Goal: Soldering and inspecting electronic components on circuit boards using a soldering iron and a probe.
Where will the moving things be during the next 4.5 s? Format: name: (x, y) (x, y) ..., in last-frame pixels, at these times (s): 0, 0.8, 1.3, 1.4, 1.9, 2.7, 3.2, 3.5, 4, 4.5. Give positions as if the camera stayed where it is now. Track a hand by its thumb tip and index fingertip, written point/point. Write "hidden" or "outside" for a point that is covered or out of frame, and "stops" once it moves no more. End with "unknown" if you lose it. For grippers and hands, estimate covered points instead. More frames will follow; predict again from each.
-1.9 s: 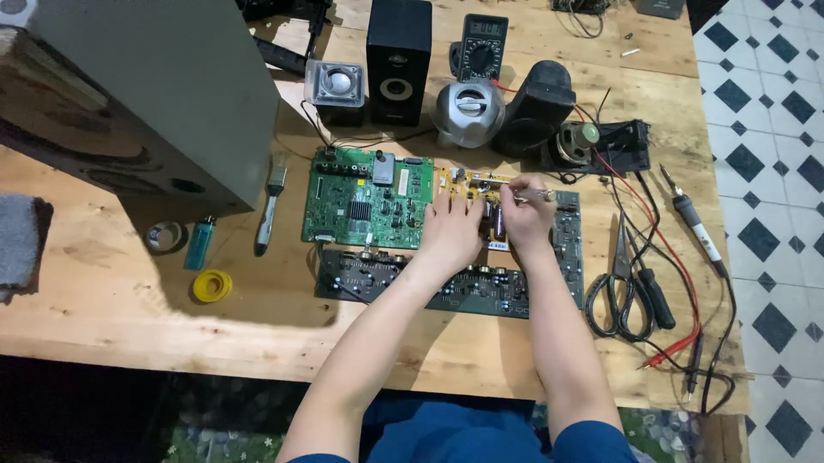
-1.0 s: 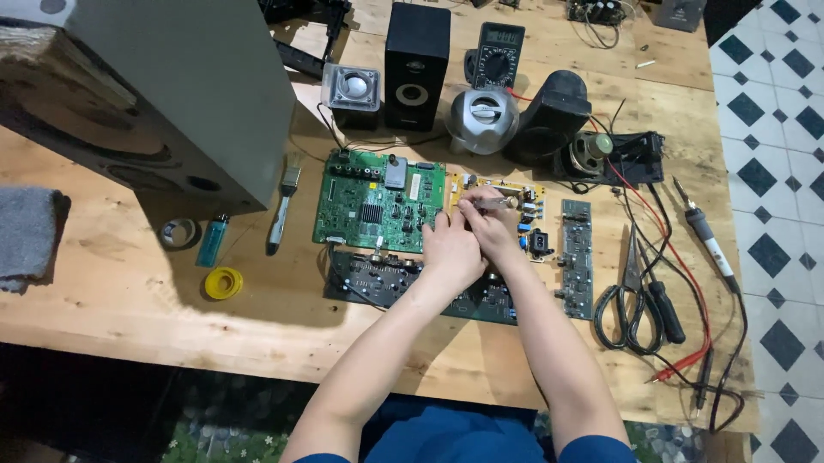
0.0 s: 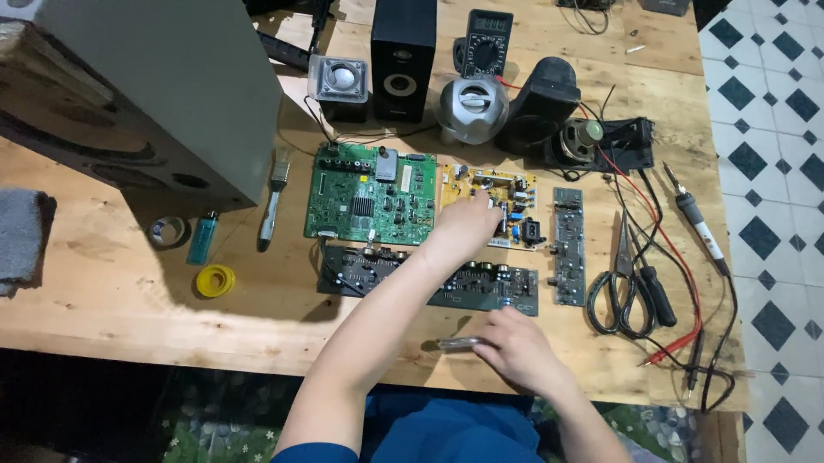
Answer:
clear-handled tester screwdriver: (471, 342) (455, 325) stops
left hand: (471, 225)/(484, 221) (493, 208)/(497, 206) stops
right hand: (472, 347)/(478, 342) (462, 266)/(469, 268) (464, 275)/(474, 279) (462, 276)/(467, 265) (463, 272)/(473, 261) (466, 276)/(470, 260) (470, 254)/(475, 257) stops

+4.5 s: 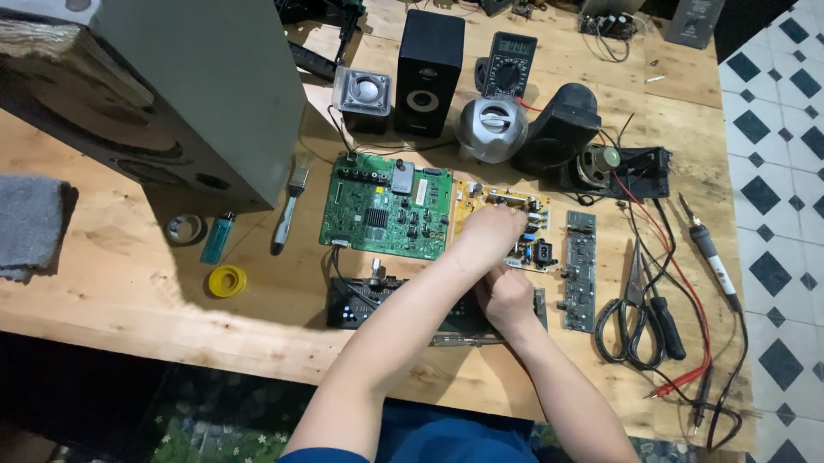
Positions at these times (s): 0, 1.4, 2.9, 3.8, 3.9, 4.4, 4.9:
black cable with white connectors: (372, 307) (419, 316) (397, 316) (398, 318) (400, 320) (440, 318) (431, 321)
left hand: (505, 225)/(511, 226) (392, 326)/(413, 289) (339, 250)/(326, 248) (340, 250)/(332, 251) (342, 260)/(337, 244) (455, 304)/(449, 279) (424, 347)/(439, 292)
right hand: (478, 272)/(483, 273) (516, 342)/(512, 286) (347, 253)/(326, 224) (353, 246)/(336, 222) (364, 254)/(341, 229) (489, 305)/(479, 289) (514, 301)/(517, 295)

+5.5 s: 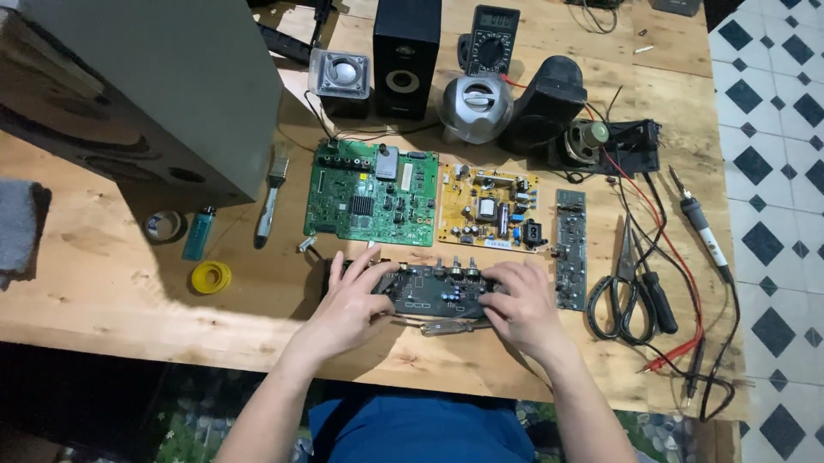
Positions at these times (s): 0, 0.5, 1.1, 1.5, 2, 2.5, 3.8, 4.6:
clear-handled tester screwdriver: (458, 327) (458, 327) (458, 327) (458, 327) (458, 327) (450, 331) (455, 331) (486, 394)
black cable with white connectors: (418, 322) (438, 339) stops
left hand: (389, 323)/(386, 317) (474, 304)/(480, 278) (523, 265)/(522, 212) (510, 256)/(515, 218) (512, 282)/(499, 236) (510, 277)/(497, 237) (489, 298)/(494, 250) (495, 296)/(501, 244)
right hand: (482, 306)/(482, 302) (569, 288)/(588, 266) (534, 264)/(545, 239) (538, 251)/(537, 236) (573, 260)/(572, 254) (478, 318)/(477, 315) (484, 341)/(482, 331) (499, 400)/(502, 389)

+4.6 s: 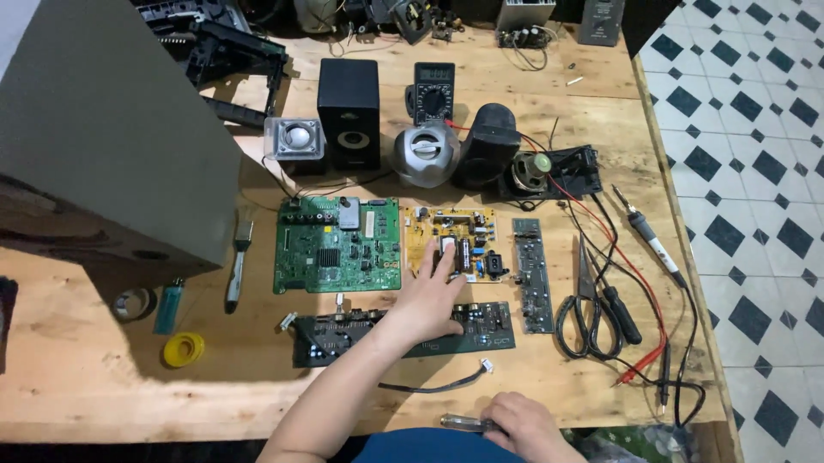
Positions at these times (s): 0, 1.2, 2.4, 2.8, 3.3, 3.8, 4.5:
clear-handled tester screwdriver: (474, 424) (496, 343) (504, 221) (490, 221) (497, 229) stops
left hand: (461, 331)/(462, 278) (323, 364)/(322, 321) (490, 295)/(467, 248) (485, 289)/(467, 254) (492, 298)/(470, 255) (490, 299)/(470, 267) (487, 304)/(470, 270)
right hand: (482, 431)/(485, 419) (490, 355)/(484, 311) (482, 212)/(489, 213) (470, 214)/(479, 215) (479, 223)/(482, 221) (479, 226)/(481, 226) (476, 229)/(480, 230)

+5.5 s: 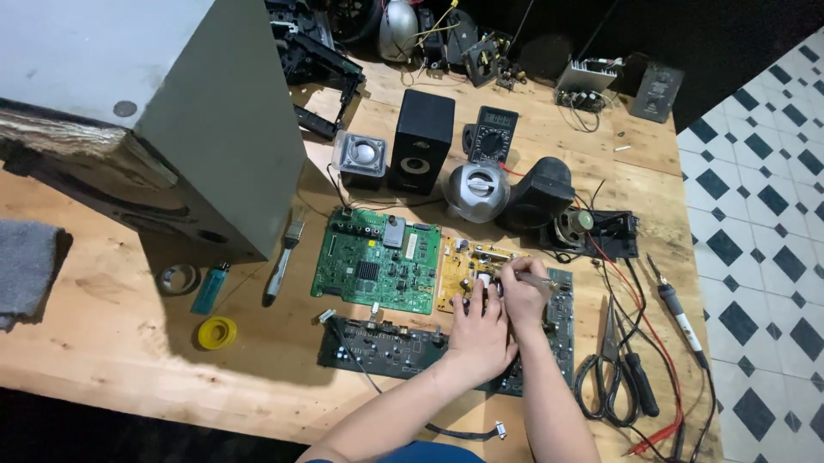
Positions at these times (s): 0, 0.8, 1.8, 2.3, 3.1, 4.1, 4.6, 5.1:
clear-handled tester screwdriver: (529, 279) (503, 259) (498, 270) (493, 267) (479, 245) (474, 236) (463, 244) (479, 246)
left hand: (518, 339)/(506, 295) (514, 338)/(506, 302) (514, 352)/(502, 308) (514, 351)/(502, 310) (506, 349)/(499, 312) (509, 350)/(491, 324) (502, 353)/(494, 322) (503, 354)/(492, 327)
right hand: (513, 262)/(514, 272) (478, 255)/(481, 253) (473, 263)/(476, 264) (469, 261)/(470, 262) (459, 241)/(466, 243) (458, 243)/(462, 246) (452, 256)/(453, 251) (456, 257)/(459, 249)

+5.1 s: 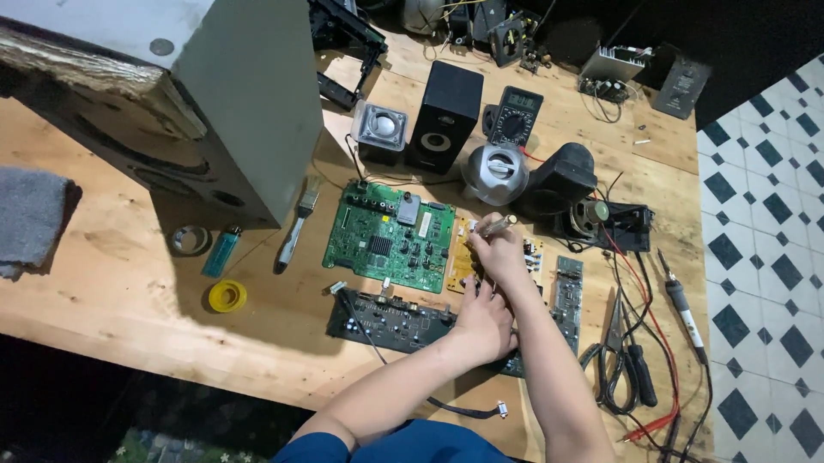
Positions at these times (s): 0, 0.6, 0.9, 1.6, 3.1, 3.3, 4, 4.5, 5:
clear-handled tester screwdriver: (496, 228) (496, 230) (494, 236) (497, 234) (492, 246) stops
right hand: (472, 237)/(476, 229) (475, 242)/(476, 232) (474, 244)/(478, 236) (478, 241)/(485, 235) (469, 255)/(468, 246) stops

